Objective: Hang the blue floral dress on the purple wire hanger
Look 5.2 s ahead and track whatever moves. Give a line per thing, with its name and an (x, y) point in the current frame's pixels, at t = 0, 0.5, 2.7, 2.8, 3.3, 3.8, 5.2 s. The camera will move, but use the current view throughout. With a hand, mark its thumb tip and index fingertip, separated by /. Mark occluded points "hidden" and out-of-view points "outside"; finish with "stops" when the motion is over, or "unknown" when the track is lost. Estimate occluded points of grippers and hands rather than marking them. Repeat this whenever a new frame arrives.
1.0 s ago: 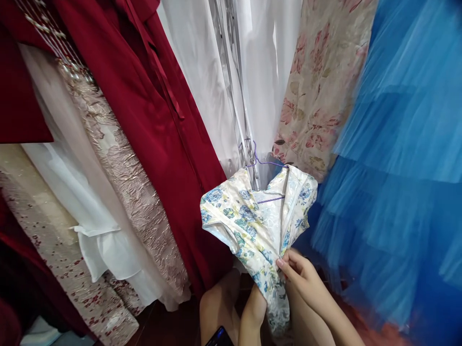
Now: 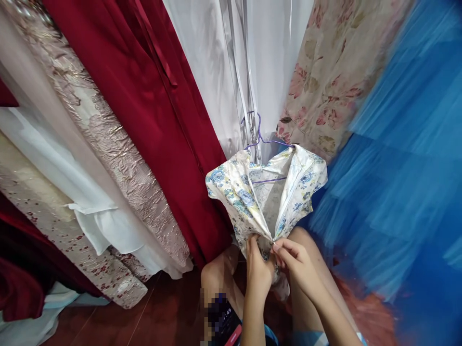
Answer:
blue floral dress: (263, 213) (260, 210) (245, 189) (274, 204) (270, 203) (275, 206) (292, 237)
left hand: (272, 250)/(265, 236) (270, 255)/(272, 264) (268, 187)/(272, 181) (268, 187)/(272, 181) (243, 150)/(246, 151) (223, 183)/(223, 186) (299, 221)/(305, 220)
right hand: (274, 246)/(276, 258) (274, 197)/(271, 202) (268, 171)/(264, 175) (269, 171)/(265, 174) (263, 179)/(264, 187) (285, 212)/(285, 220) (288, 224)/(275, 231)

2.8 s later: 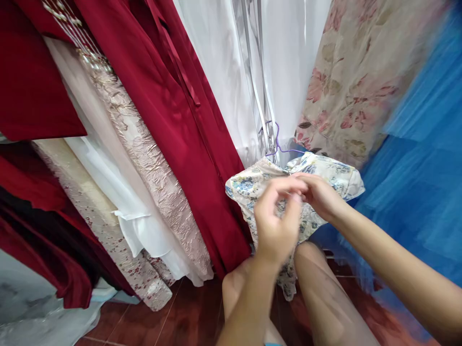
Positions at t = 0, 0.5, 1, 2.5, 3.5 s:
blue floral dress: (300, 213) (294, 213) (299, 215) (322, 251) (343, 297)
left hand: (293, 197)/(296, 189) (264, 158)/(266, 159) (243, 190)/(243, 193) (329, 234)/(336, 232) (316, 297)/(315, 277)
right hand: (292, 179)/(287, 182) (285, 187)/(286, 195) (312, 222)/(312, 231) (316, 237)/(301, 243) (336, 271)/(329, 265)

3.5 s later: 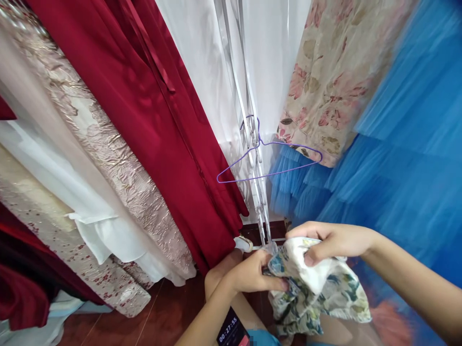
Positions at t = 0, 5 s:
blue floral dress: (314, 288) (268, 240)
left hand: (291, 290)/(291, 270) (247, 254)/(242, 243)
right hand: (309, 265)/(303, 260) (312, 252)/(322, 238)

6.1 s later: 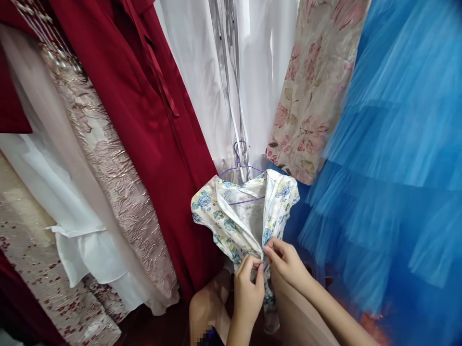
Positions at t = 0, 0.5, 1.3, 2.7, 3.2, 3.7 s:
blue floral dress: (249, 235) (247, 229) (252, 229) (273, 277) (284, 261) (263, 229)
left hand: (261, 265)/(264, 271) (261, 277)/(270, 274) (245, 189)/(248, 185) (271, 227)/(275, 231) (267, 252)/(272, 255) (232, 227)/(234, 232)

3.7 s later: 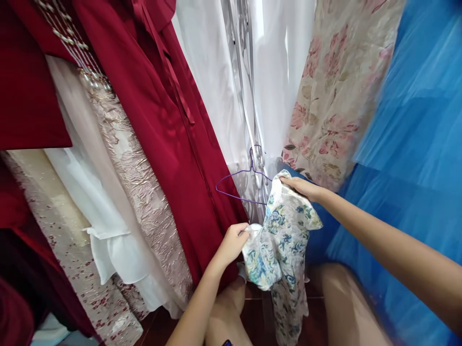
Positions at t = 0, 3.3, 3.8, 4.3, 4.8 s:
blue floral dress: (282, 240) hidden hidden (277, 252) (276, 247)
purple wire hanger: (252, 185) hidden hidden (271, 189) (271, 189)

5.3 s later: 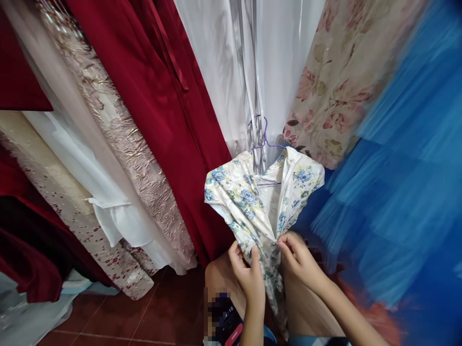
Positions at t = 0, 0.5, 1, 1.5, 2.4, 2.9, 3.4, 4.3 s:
blue floral dress: (263, 221) (270, 211) (267, 212) (270, 207) (268, 196) (284, 215) (278, 239) (268, 226)
left hand: (256, 247)/(244, 239) (279, 250)/(281, 258) (279, 263)/(285, 265) (272, 153)/(274, 152) (212, 155)/(213, 156) (250, 193)/(251, 194) (288, 202)/(291, 204) (232, 202)/(232, 211)
right hand: (282, 242)/(282, 249) (282, 228)/(283, 232) (271, 152)/(273, 155) (279, 145)/(281, 150) (282, 196)/(290, 197) (300, 216)/(298, 208) unknown

